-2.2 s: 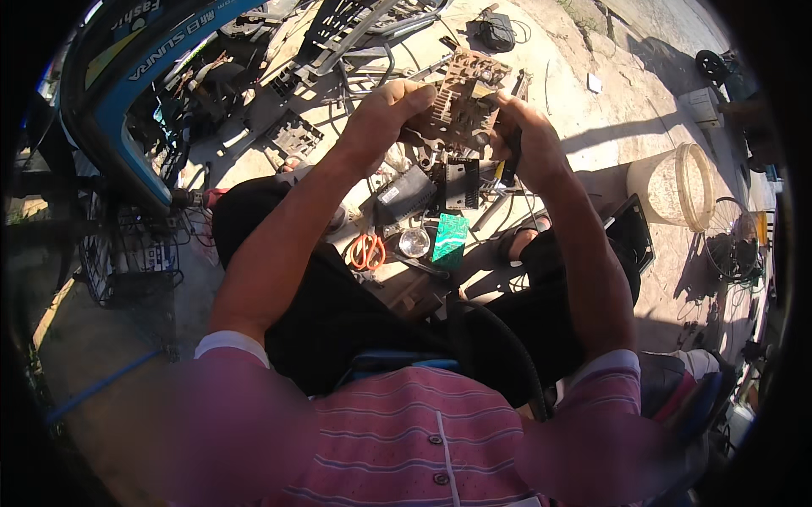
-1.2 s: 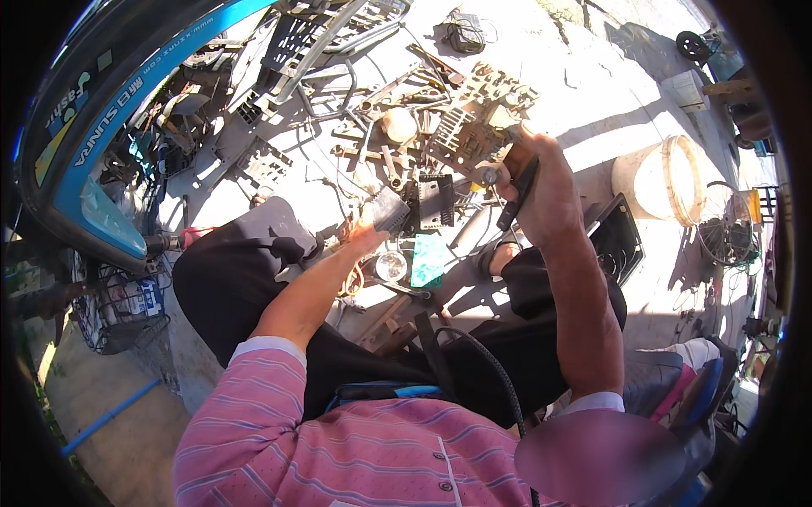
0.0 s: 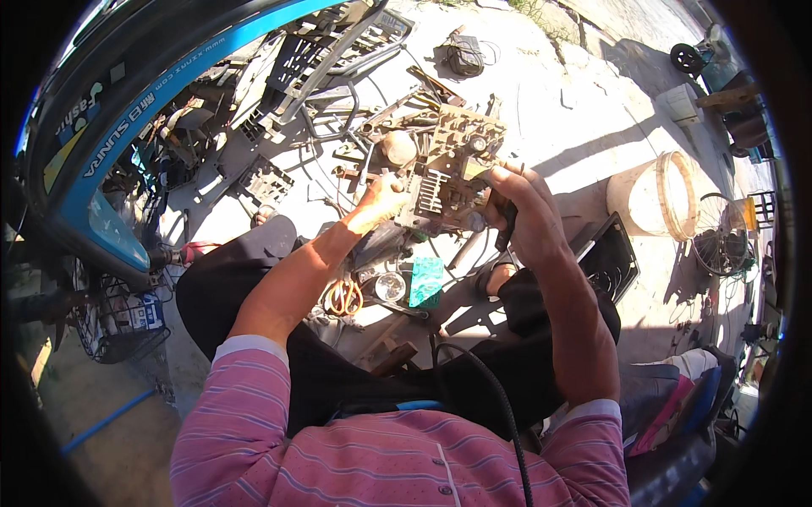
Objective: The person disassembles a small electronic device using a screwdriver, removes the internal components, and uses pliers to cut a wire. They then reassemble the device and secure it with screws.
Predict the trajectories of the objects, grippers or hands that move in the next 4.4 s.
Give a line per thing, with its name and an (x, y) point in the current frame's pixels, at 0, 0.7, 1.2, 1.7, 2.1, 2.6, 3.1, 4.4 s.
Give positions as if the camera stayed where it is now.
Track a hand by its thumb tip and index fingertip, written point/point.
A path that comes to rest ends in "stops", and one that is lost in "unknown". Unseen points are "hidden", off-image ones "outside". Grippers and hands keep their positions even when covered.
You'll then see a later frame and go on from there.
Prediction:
brown circuit board: (450, 169) (420, 175) (425, 173) (420, 174) (415, 176) (415, 178) (416, 184) (423, 199)
black vented case base with screw holes: hidden (402, 185) (410, 190) (412, 194) (414, 195) (420, 196) (419, 201) (420, 210)
left hand: (401, 195)/(397, 188) (385, 184)/(369, 155) (398, 195)/(373, 163) (393, 187)/(390, 169) (385, 186)/(383, 169) (382, 188)/(383, 166) (382, 191)/(383, 170) (385, 207)/(388, 183)
right hand: (490, 171)/(487, 198) (448, 189)/(446, 178) (451, 172)/(460, 158) (448, 162)/(451, 166) (442, 162)/(459, 163) (442, 163)/(459, 159) (442, 165)/(457, 162) (453, 179)/(429, 173)

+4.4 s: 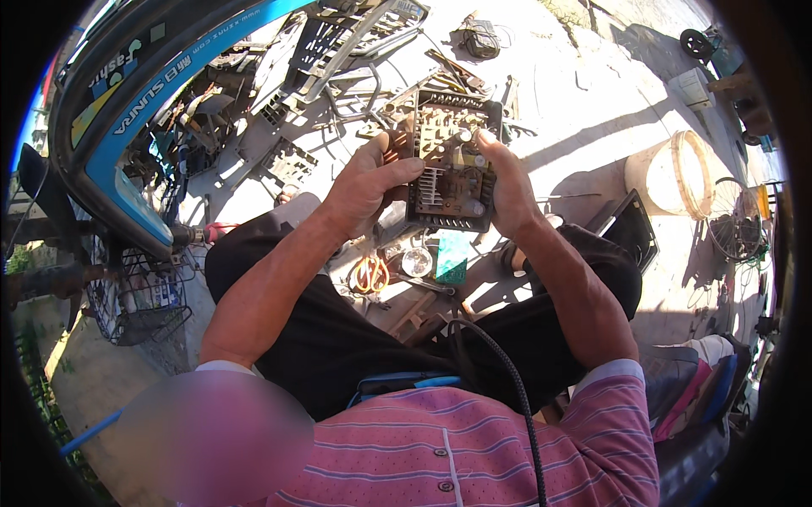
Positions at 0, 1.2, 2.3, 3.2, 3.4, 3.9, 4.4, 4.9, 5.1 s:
brown circuit board: (453, 158) (448, 160) (506, 150) (479, 136) (463, 174) hidden hidden hidden hidden
black vented case base with screw holes: (454, 162) (448, 163) (506, 148) (479, 139) (476, 166) (455, 163) (463, 158) hidden hidden
black vented case cover: (392, 223) hidden (414, 209) (369, 102) (437, 135) (434, 130) (435, 131) (439, 132) (445, 134)
dark-handled hand tool: hidden hidden hidden (493, 207) (481, 203) (464, 200) (462, 205) (463, 217) (463, 222)
left hand: (419, 163)/(418, 143) (434, 183)/(421, 149) (410, 235)/(393, 199) (390, 121)/(353, 80) (443, 176)/(404, 100) (437, 172)/(401, 103) (438, 173)/(403, 108) (438, 177)/(406, 111) (446, 185)/(410, 117)
right hand: (480, 139)/(455, 138) (478, 133)/(450, 137) (551, 124)/(506, 117) (517, 131)/(489, 133) (495, 137)/(473, 143) (483, 135)/(458, 144) (482, 141)/(450, 143) (467, 138)/(437, 151) (458, 141)/(436, 158)

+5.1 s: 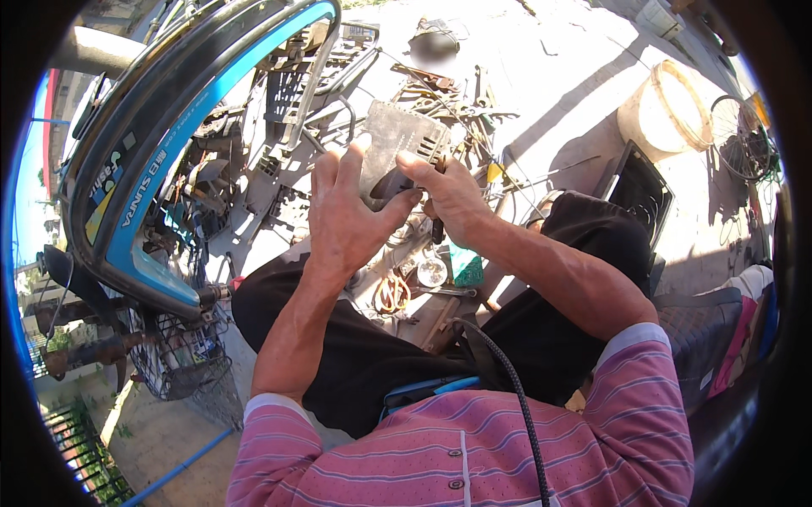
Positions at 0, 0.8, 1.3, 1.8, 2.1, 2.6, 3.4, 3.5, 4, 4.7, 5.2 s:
black vented case base with screw holes: hidden hidden hidden (437, 139) (440, 113) (442, 105) (433, 126) (433, 127) (431, 133) (418, 146) (433, 126)
black vented case cover: (403, 150) (410, 164) (414, 151) (396, 134) (393, 125) (392, 119) (390, 119) (390, 120) (391, 119) (378, 140) (394, 128)
dark-handled hand tool: (438, 228) (442, 228) (446, 218) (440, 197) (435, 195) (434, 184) (433, 185) (433, 186) (431, 202) (429, 214) hidden
left hand: (412, 199)/(361, 146) (376, 157)/(386, 174) (389, 162)/(382, 169) (420, 189)/(358, 140) (392, 172)/(361, 132) (380, 170)/(355, 126) (383, 174)/(353, 127) (385, 175)/(353, 128) (396, 187)/(355, 129) (364, 151)/(339, 122) (387, 142)/(354, 134)
right hand: (406, 155)/(400, 174) (439, 121)/(409, 136) (444, 110)/(411, 123) (432, 107)/(410, 127) (438, 110)/(402, 130) (434, 103)/(399, 131) (437, 103)/(403, 133) (436, 102)/(403, 136) (439, 104)/(403, 145) (420, 122)/(412, 181) (405, 170)/(375, 140)

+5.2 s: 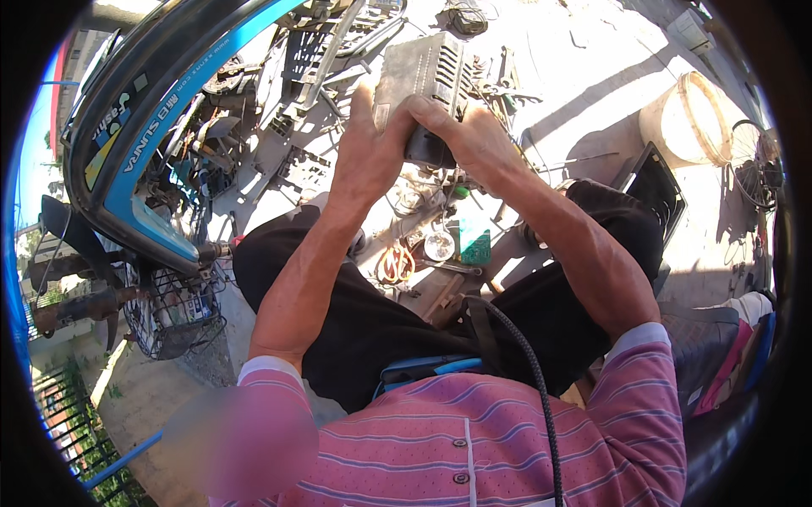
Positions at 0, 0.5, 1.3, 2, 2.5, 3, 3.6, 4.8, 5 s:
black vented case base with screw holes: (462, 91) (456, 92) (417, 125) (442, 187) (428, 201) (411, 200) (417, 210) (417, 221) (384, 193)
black vented case cover: (421, 89) (421, 96) (451, 113) (492, 164) hidden hidden hidden hidden hidden
left hand: (414, 100)/(377, 92) (394, 95)/(382, 93) (431, 136)/(393, 122) (393, 141)/(400, 90) (403, 154)/(407, 137) (369, 126)/(384, 143) (390, 181)/(405, 169) (410, 197)/(412, 188) (373, 169)/(379, 165)
right hand: (429, 133)/(401, 99) (432, 107)/(430, 134) (476, 78)/(439, 96) (444, 142)/(396, 189) (429, 161)/(413, 181) (427, 185)/(423, 180) (428, 195)/(422, 195) (434, 222)/(429, 218) (466, 219)/(469, 227)

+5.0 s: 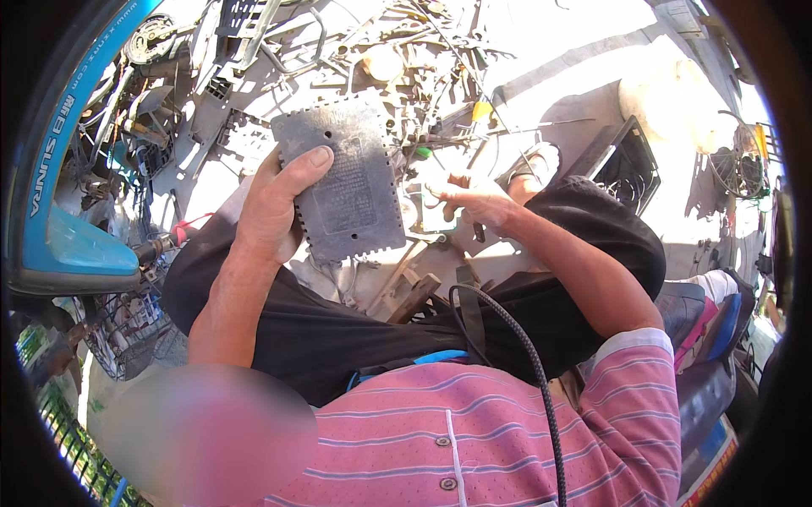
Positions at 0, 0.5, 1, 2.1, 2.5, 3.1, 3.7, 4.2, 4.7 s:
black vented case base with screw holes: (340, 181) (326, 185) (343, 169) (341, 162) (343, 167) (388, 176) (418, 184) (424, 184) (418, 188)
dark-handled hand tool: (478, 228) hidden hidden hidden hidden (493, 118) hidden hidden hidden
small screw: hidden hidden hidden hidden hidden (449, 51) (416, 131) (424, 132) (423, 130)
left hand: (326, 156)/(332, 141) (314, 163)/(314, 144) (324, 161)/(320, 148) (333, 160)/(324, 145) (332, 160)/(327, 143) (373, 148)/(384, 143) (399, 152)/(414, 148) (411, 152)/(417, 152) (407, 153)/(414, 153)
right hand: (436, 195)/(436, 200) (469, 168)/(475, 164) (467, 160)/(473, 161) (461, 156)/(471, 158) (460, 160)/(468, 164) (455, 52)/(452, 57) (435, 131)/(428, 121) (442, 137)/(435, 126) (437, 139)/(433, 124)

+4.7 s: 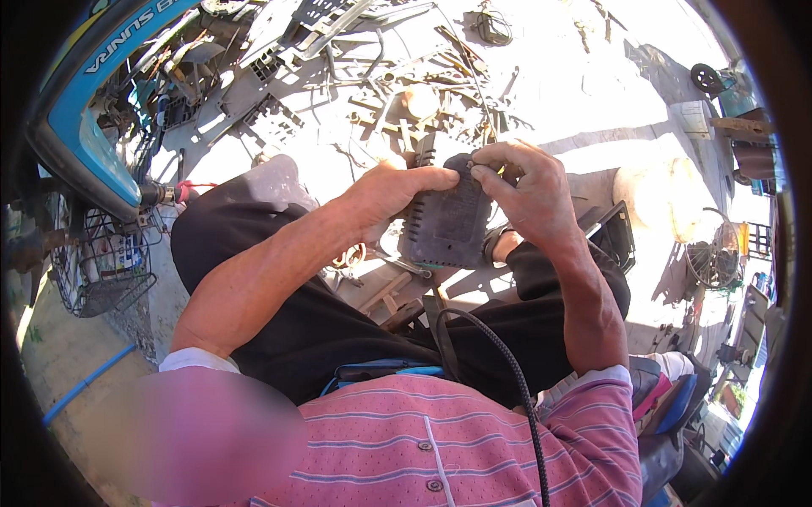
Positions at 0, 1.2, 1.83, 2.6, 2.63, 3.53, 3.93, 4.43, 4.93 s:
black vented case base with screw holes: (448, 210) (442, 210) (451, 188) (446, 199) (446, 199) (449, 200) (451, 202) (444, 194) (445, 202)
left hand: (452, 179)/(450, 182) (440, 177)/(443, 180) (436, 153)/(451, 151) (432, 159)/(455, 159) (431, 159)/(455, 159) (434, 164)/(451, 157) (432, 164)/(452, 157) (438, 171)/(433, 160) (442, 173)/(440, 166)
right hand: (480, 174)/(479, 161) (470, 167)/(476, 169) (494, 151)/(482, 165) (473, 170)/(448, 169) (473, 168)/(447, 166) (460, 185)/(450, 177) (460, 189)/(450, 170) (499, 148)/(497, 143) (468, 171)/(471, 160)

